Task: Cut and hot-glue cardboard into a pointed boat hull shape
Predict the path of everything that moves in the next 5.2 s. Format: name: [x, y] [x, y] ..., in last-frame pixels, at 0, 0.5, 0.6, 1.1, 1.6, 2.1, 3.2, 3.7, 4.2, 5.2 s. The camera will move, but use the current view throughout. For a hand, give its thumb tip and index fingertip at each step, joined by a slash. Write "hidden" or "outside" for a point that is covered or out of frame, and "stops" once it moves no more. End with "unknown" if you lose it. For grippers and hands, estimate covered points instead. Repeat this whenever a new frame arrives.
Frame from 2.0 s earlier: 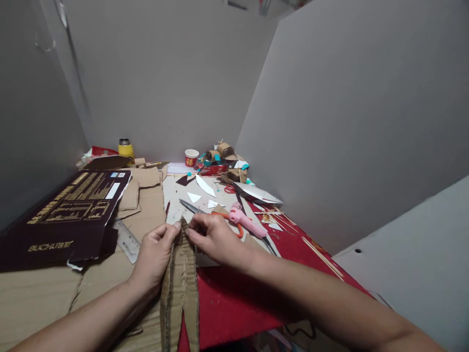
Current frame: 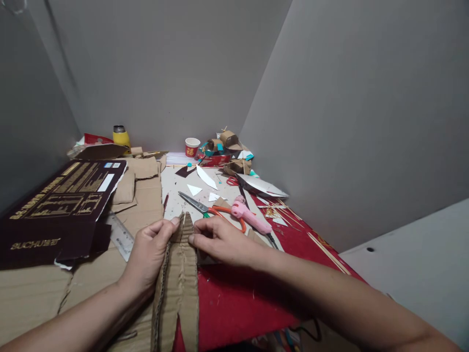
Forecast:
cardboard boat hull: [178, 284] [180, 283] [181, 284] [182, 285] [179, 289] [174, 297] [170, 313] [170, 313] [173, 306] [177, 302]
left hand: [182, 221]/[180, 238] [184, 222]/[187, 234] [183, 222]/[185, 234] [184, 223]/[182, 238] [184, 222]/[180, 238] [189, 226]/[189, 234] [191, 230]/[186, 244] [191, 231]/[187, 244] [192, 233]/[188, 245] [193, 234]/[190, 249]
right hand: [192, 239]/[202, 250] [194, 222]/[201, 235] [194, 222]/[202, 234] [192, 221]/[200, 234] [182, 224]/[191, 219] [192, 228]/[187, 223] [194, 237]/[193, 225] [188, 235]/[202, 242] [190, 229]/[207, 243] [190, 219]/[200, 243]

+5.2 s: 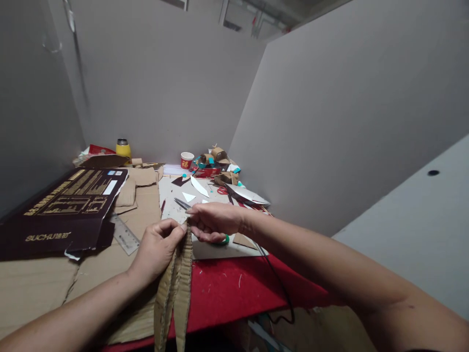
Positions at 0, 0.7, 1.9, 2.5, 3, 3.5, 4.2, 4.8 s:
cardboard boat hull: [175, 284] [150, 258] [145, 196] [142, 198] [143, 197] [143, 197] [144, 197] [157, 185]
left hand: [189, 226]/[187, 240] [165, 198]/[178, 213] [168, 211]/[166, 218] [163, 212]/[164, 216] stops
right hand: [187, 217]/[195, 235] [198, 211]/[201, 215] [179, 223]/[185, 226] [174, 229]/[177, 232] [174, 229]/[178, 232] [171, 235]/[175, 237] [173, 231]/[176, 235] [183, 221]/[189, 224]

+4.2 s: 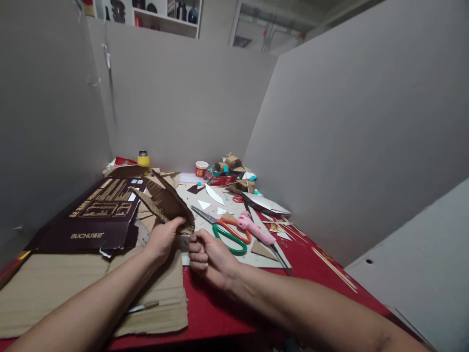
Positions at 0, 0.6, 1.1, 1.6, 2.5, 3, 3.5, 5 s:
cardboard boat hull: [166, 202] [177, 192] [171, 209] [159, 204] [176, 219] [180, 208] [182, 210] [204, 201]
right hand: [191, 235]/[195, 239] [201, 226]/[207, 229] [191, 258]/[198, 259] [195, 246]/[199, 263] [187, 239]/[199, 252] [193, 233]/[197, 240] [198, 226]/[206, 231] [216, 203]/[213, 203]

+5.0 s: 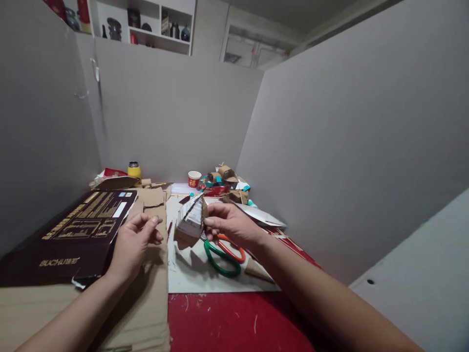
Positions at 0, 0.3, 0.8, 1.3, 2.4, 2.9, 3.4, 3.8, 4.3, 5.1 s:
cardboard boat hull: [191, 220] [188, 235] [189, 236] [190, 239] [195, 243] [195, 244] [193, 242] [191, 244] [176, 283] [186, 302]
left hand: [161, 217]/[158, 223] [165, 221]/[165, 211] [181, 239]/[183, 230] [181, 242]/[185, 231] [187, 248]/[190, 242] [188, 249]/[192, 244] [188, 249]/[193, 245] [171, 223]/[171, 217] [184, 239]/[188, 229] [189, 248]/[195, 236]
right hand: [203, 223]/[200, 222] [202, 235]/[199, 234] [197, 249]/[194, 235] [195, 252]/[195, 244] [198, 260]/[196, 258] [198, 256]/[192, 254] [195, 252]/[189, 255] [199, 286]/[188, 282] [210, 284]/[199, 263] [192, 248]/[190, 256]

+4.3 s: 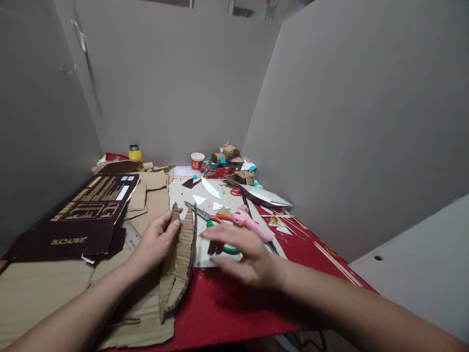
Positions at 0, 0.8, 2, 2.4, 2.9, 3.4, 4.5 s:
cardboard boat hull: [178, 259] [188, 276] [189, 269] [189, 269] [195, 264] [194, 265] [187, 272]
left hand: [185, 219]/[189, 210] [190, 228]/[196, 216] [186, 232]/[195, 217] [188, 218]/[196, 219] [190, 217]/[195, 213] [191, 219]/[195, 214] [191, 216]/[198, 208]
right hand: [210, 260]/[199, 241] [193, 228]/[192, 235] [194, 234]/[198, 243] [191, 229]/[192, 234] [193, 221]/[196, 233] [192, 223]/[192, 233] [193, 226]/[187, 223]

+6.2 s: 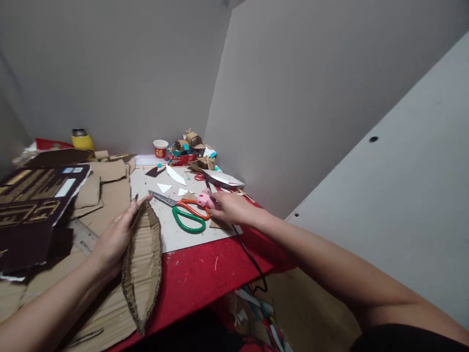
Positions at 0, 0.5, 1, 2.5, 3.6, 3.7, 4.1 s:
pink hot glue gun: [206, 200] [225, 183] [189, 209] [182, 221] stops
left hand: [141, 200]/[152, 197] [149, 205]/[155, 197] [158, 220]/[157, 205] [160, 213]/[162, 206] [160, 215]/[164, 206] [159, 217]/[164, 208] [158, 219]/[163, 213]
right hand: [212, 210]/[212, 205] [223, 193]/[219, 188] [178, 227]/[168, 223] [172, 232]/[164, 229] stops

